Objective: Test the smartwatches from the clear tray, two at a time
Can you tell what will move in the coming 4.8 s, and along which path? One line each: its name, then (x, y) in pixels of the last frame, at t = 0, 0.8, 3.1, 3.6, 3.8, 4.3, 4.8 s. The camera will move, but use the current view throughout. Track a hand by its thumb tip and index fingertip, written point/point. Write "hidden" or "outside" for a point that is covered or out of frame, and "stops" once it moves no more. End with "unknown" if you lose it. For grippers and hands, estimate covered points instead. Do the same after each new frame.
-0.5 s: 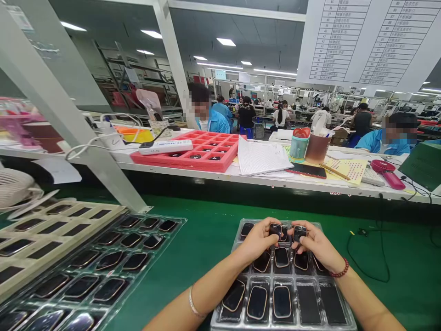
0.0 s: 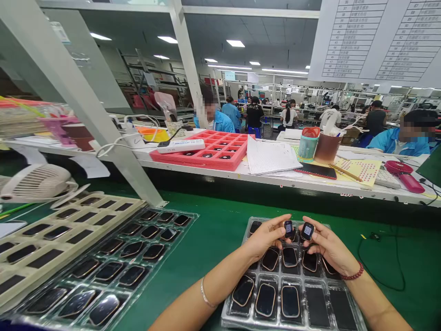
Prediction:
clear plastic tray of smartwatches: (290, 274) (290, 274) (264, 269) (117, 264) (110, 268) (115, 264) (115, 264)
black smartwatch with gold rim: (288, 229) (292, 238) hidden hidden hidden hidden hidden
black smartwatch with gold rim: (307, 231) (304, 241) hidden hidden hidden hidden hidden
black smartwatch with gold rim: hidden hidden hidden (273, 234) (273, 234) (273, 234) (294, 230)
left hand: (289, 229)/(291, 217) (292, 240)/(295, 229) (186, 328)/(222, 297) (64, 323)/(80, 296) (62, 317)/(75, 311) (203, 251)/(213, 244) (256, 237)/(259, 231)
right hand: (311, 234)/(305, 219) (307, 246)/(299, 230) unknown

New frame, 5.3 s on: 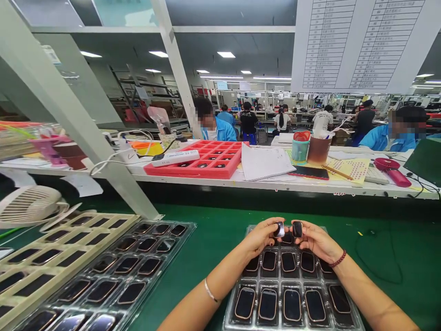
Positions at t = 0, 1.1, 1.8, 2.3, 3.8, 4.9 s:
black smartwatch with gold rim: (279, 230) (293, 245) (289, 245) (290, 250) stops
black smartwatch with gold rim: (297, 229) (311, 246) (309, 245) (311, 251) stops
left hand: (281, 226)/(285, 221) (296, 260)/(299, 238) (294, 251)/(295, 241) (295, 252)/(298, 246) (292, 259)/(296, 244) (292, 262)/(296, 241)
right hand: (301, 229)/(294, 223) (315, 252)/(306, 240) (307, 247)/(302, 241) (308, 252)/(302, 248) (308, 263)/(301, 251) (310, 262)/(302, 246)

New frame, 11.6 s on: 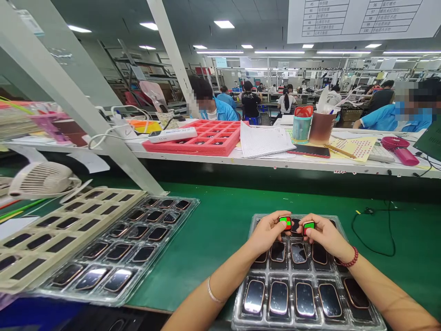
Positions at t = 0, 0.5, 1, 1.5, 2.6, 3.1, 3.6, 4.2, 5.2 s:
left hand: (289, 223)/(292, 216) (290, 228)/(290, 223) (288, 232)/(290, 216) (287, 224)/(290, 214) (284, 235)/(291, 212) (287, 228)/(290, 218) stops
right hand: (304, 230)/(300, 226) (304, 229)/(299, 225) (304, 233)/(299, 222) (304, 234)/(300, 225) (304, 231)/(300, 225) (305, 233)/(296, 219) (306, 232)/(303, 207) (309, 227)/(302, 214) (302, 235)/(298, 223)

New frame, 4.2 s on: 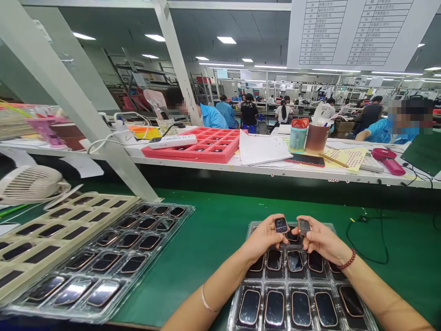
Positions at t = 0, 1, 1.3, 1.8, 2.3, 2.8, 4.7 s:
black smartwatch with gold rim: (280, 224) (283, 232) stops
black smartwatch with gold rim: (304, 226) (303, 234) (303, 234) (302, 235) (301, 236) (302, 237) hidden
left hand: (286, 235)/(285, 218) (286, 237)/(290, 225) stops
right hand: (305, 233)/(298, 221) (298, 242)/(294, 230) (298, 244)/(294, 230) (299, 244)/(293, 232) (300, 244)/(293, 233) (299, 240)/(293, 233) unknown

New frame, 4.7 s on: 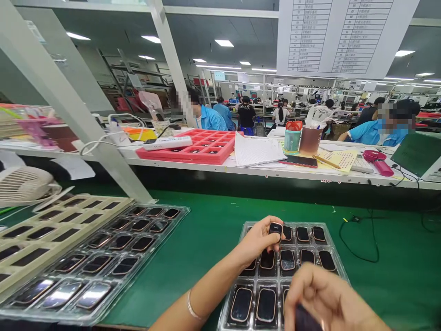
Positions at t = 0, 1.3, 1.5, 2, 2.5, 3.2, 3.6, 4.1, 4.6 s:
black smartwatch with gold rim: (275, 231) (271, 231) (277, 233) (274, 229) (277, 227) (278, 231) (279, 231) (272, 230) (251, 230)
black smartwatch with gold rim: hidden (312, 234) (296, 228) (294, 231) (292, 226) (289, 231) (290, 232) (292, 234) (271, 230)
left hand: (282, 238)/(282, 225) (269, 254)/(276, 220) (281, 231)/(285, 226) (277, 236)/(280, 226) (278, 230)/(281, 215) (280, 234)/(281, 222) (280, 234)/(281, 224) (277, 236)/(280, 225) (258, 226)/(260, 227)

